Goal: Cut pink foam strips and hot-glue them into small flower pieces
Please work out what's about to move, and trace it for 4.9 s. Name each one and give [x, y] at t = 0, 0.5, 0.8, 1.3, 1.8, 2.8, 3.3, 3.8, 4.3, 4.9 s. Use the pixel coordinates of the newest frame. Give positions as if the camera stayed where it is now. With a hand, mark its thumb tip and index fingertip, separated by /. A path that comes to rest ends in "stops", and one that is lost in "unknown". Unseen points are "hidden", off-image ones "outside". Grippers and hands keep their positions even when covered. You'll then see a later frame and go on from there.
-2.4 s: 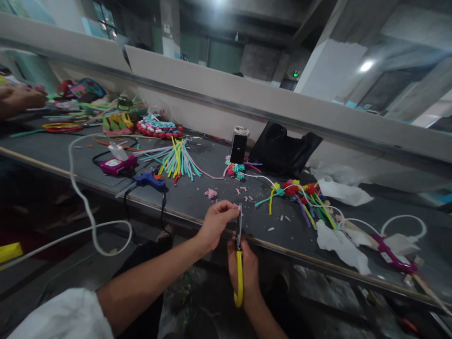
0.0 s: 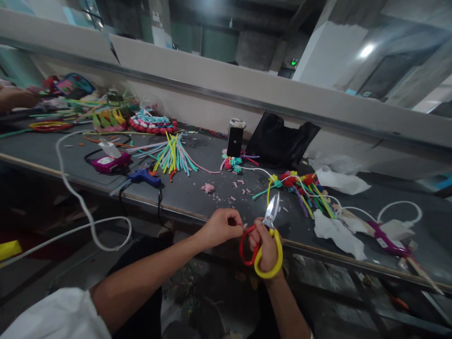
scissors with yellow and red handles: [266, 235] [269, 235] [259, 239] [263, 237] [259, 239] [240, 244] [240, 245] [240, 244] [238, 244] [254, 240]
small pink foam piece: [245, 226] [244, 223] [244, 224] [246, 227] [243, 228] [234, 201] [233, 201] [233, 201] [233, 201] [239, 218]
left hand: [242, 229]/[240, 231] [238, 227]/[239, 229] [243, 227]/[241, 231] [245, 226]/[243, 228] [245, 233]/[244, 231] [235, 204]/[233, 206] [234, 204]/[232, 206] [235, 204]/[233, 207] [235, 206]/[233, 208] [236, 222]/[235, 224]
right hand: [256, 221]/[253, 224] [259, 220]/[256, 223] [248, 224]/[245, 233] [252, 225]/[249, 227] [247, 228]/[244, 230] [231, 235]/[230, 237] [231, 236]/[228, 236] [232, 235]/[229, 236] [229, 237]/[227, 237] [242, 228]/[240, 231]

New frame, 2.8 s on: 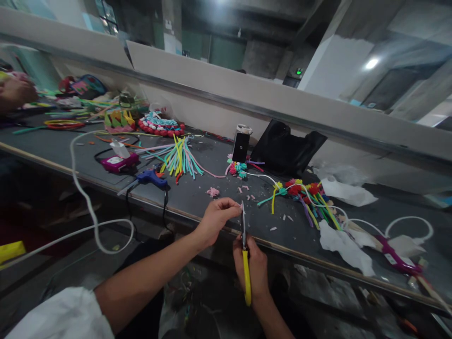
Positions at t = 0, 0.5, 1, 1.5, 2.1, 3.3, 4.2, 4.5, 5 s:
scissors with yellow and red handles: [245, 251] [246, 252] [245, 251] [243, 251] [260, 248] [265, 246] [246, 250] [246, 250] [237, 244]
small pink foam piece: [242, 207] [241, 207] [241, 207] [240, 207] [245, 225] [251, 223] [247, 209] [247, 208] [239, 203]
left hand: [243, 210]/[241, 212] [242, 210]/[240, 212] [243, 210]/[241, 213] [242, 212]/[241, 214] [242, 229]/[241, 230] [248, 226]/[247, 229] [248, 211]/[244, 217] [248, 211]/[244, 217] [240, 205]/[237, 211]
right hand: [237, 241]/[235, 243] [236, 242]/[234, 242] [237, 242]/[234, 242] [235, 243]/[232, 243] [249, 235]/[245, 237] [255, 234]/[251, 233] [236, 239]/[234, 236] [238, 238]/[233, 238] [230, 232]/[226, 230]

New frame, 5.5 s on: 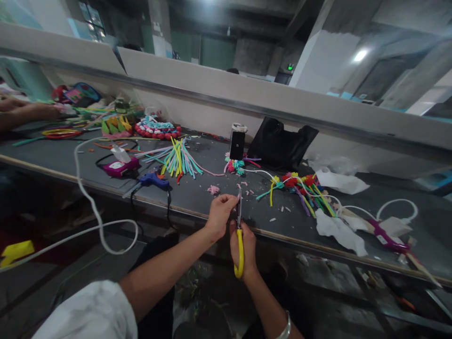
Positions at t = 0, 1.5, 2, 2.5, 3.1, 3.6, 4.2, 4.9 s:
scissors with yellow and red handles: [239, 232] hidden [263, 233] [266, 230] [271, 227] [269, 228] [247, 236] [249, 234]
small pink foam piece: [239, 197] [241, 196] [212, 188] hidden hidden hidden hidden hidden
small pink foam piece: hidden hidden [241, 199] [242, 198] [258, 214] [255, 220] [247, 200] [248, 202]
left hand: [240, 199]/[237, 205] [240, 196]/[238, 201] [211, 187]/[212, 188] [237, 197]/[239, 196] [255, 213]/[254, 220] [253, 221]/[253, 225] [246, 204]/[243, 208] [247, 204]/[244, 209]

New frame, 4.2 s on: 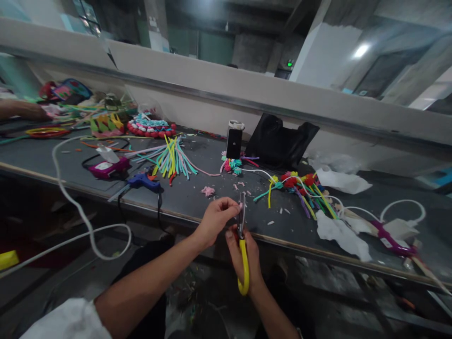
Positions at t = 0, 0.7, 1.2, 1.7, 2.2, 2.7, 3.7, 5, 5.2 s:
scissors with yellow and red handles: [242, 242] [244, 240] [244, 241] [257, 236] [265, 235] [266, 235] [240, 244] [252, 241] [253, 240]
small pink foam piece: [240, 205] [242, 207] [242, 208] [241, 206] [246, 216] [251, 226] [233, 201] [212, 191] [209, 190]
left hand: [241, 208]/[237, 212] [242, 208]/[239, 214] [242, 208]/[240, 214] [241, 207]/[238, 212] [248, 225]/[245, 228] [249, 225]/[248, 228] [234, 205]/[233, 207] [208, 190]/[209, 191] [205, 189]/[207, 189]
right hand: [229, 233]/[229, 230] [233, 230]/[231, 230] [236, 230]/[231, 234] [246, 225]/[244, 226] [253, 223]/[249, 229] [255, 223]/[251, 224] [230, 235]/[228, 234] unknown

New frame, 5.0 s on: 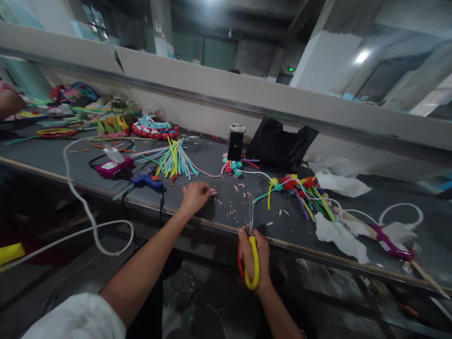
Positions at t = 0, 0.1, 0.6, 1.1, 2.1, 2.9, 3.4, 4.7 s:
scissors with yellow and red handles: [251, 240] [252, 240] [256, 237] [265, 237] [245, 244] [243, 243] [243, 243] [260, 240]
small pink foam piece: [236, 188] [236, 188] [240, 185] [250, 198] [236, 204] [238, 210] [238, 211] hidden
left hand: [210, 191]/[211, 192] [207, 190]/[209, 189] [236, 185]/[240, 186] [248, 199]/[248, 203] [238, 208]/[237, 210] [239, 213]/[238, 216] [240, 215]/[239, 218] [243, 232]/[245, 234]

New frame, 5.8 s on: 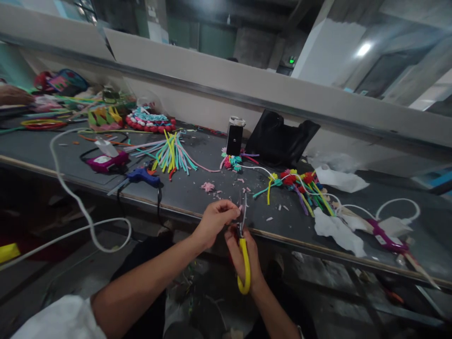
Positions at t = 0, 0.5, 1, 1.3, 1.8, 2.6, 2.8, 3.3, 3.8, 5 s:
scissors with yellow and red handles: [242, 240] [241, 240] [241, 239] [244, 239] [240, 242] [238, 243] [239, 242] [242, 240] [260, 237] [262, 237]
small pink foam piece: [240, 208] [240, 208] [239, 208] [238, 205] [235, 202] [234, 204] [234, 204] [232, 200] hidden [245, 230]
left hand: [241, 212]/[239, 215] [242, 211]/[238, 216] [240, 212]/[237, 217] [239, 210]/[238, 215] [235, 204]/[232, 209] [236, 206]/[230, 214] [237, 207]/[231, 216] [233, 203]/[229, 209] [238, 228]/[240, 233] [246, 232]/[240, 234]
right hand: [229, 233]/[228, 228] [230, 232]/[229, 225] [232, 229]/[229, 228] [233, 229]/[229, 225] [229, 234]/[228, 231] [230, 233]/[227, 233] [231, 233]/[227, 233] [233, 232]/[230, 233] [247, 226]/[244, 227] [251, 227]/[247, 228]

